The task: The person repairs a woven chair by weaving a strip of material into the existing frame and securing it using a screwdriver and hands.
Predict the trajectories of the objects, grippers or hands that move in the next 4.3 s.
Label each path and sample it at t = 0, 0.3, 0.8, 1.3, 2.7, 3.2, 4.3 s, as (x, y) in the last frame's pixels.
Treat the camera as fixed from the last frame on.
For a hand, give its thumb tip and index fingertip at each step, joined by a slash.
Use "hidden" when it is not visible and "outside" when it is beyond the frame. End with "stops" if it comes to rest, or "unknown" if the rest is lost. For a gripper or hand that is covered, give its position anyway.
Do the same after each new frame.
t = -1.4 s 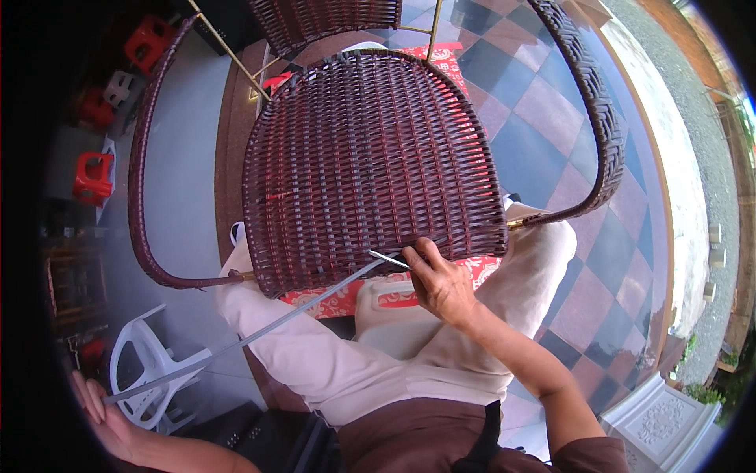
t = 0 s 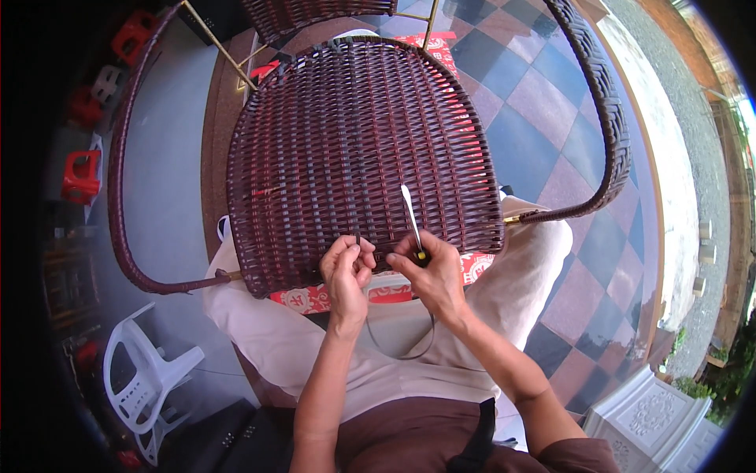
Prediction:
yellow and black screwdriver: (417, 236) (423, 275) (446, 260) (428, 260) (430, 267) stops
dark plastic weaving strip: (399, 358) (384, 389) (428, 357) (413, 351) (409, 351) (398, 381) (417, 383)
left hand: (354, 245)/(368, 247) (357, 235)/(371, 237) (394, 243)/(397, 247) (395, 253)/(400, 249) (395, 252)/(399, 248) (389, 249)/(392, 259) (393, 241)/(395, 255)
right hand: (390, 259)/(401, 257) (400, 286)/(399, 280) (436, 270)/(440, 249) (443, 279)/(436, 255) (432, 279)/(437, 263) stops

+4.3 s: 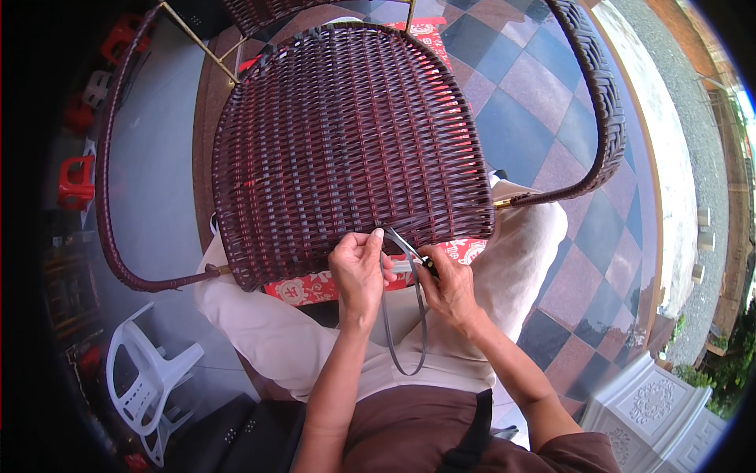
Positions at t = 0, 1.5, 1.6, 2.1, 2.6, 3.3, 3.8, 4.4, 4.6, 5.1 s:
yellow and black screwdriver: (417, 257) (407, 244) (407, 244) (407, 244) (408, 245) (408, 248) (436, 150) (430, 152) stops
dark plastic weaving strip: (408, 374) (418, 349) (419, 349) (412, 336) (407, 342) (405, 344) (422, 356) (410, 362) (407, 360) (376, 350)
left hand: (379, 228)/(382, 243) (380, 226)/(382, 239) (380, 226)/(382, 239) (380, 229)/(382, 236) (379, 238)/(370, 235) (378, 227)/(365, 224) (376, 261)/(367, 249) (377, 288)/(387, 279) (371, 304)/(378, 301) (367, 373)/(371, 372)
right hand: (417, 268)/(422, 254) (417, 262)/(414, 238) (416, 262)/(413, 239) (414, 264)/(413, 239) (413, 264)/(412, 239) (413, 264)/(414, 238) (452, 185)/(444, 150) (386, 209)/(383, 202) (387, 209)/(383, 204) (383, 162)/(383, 165)

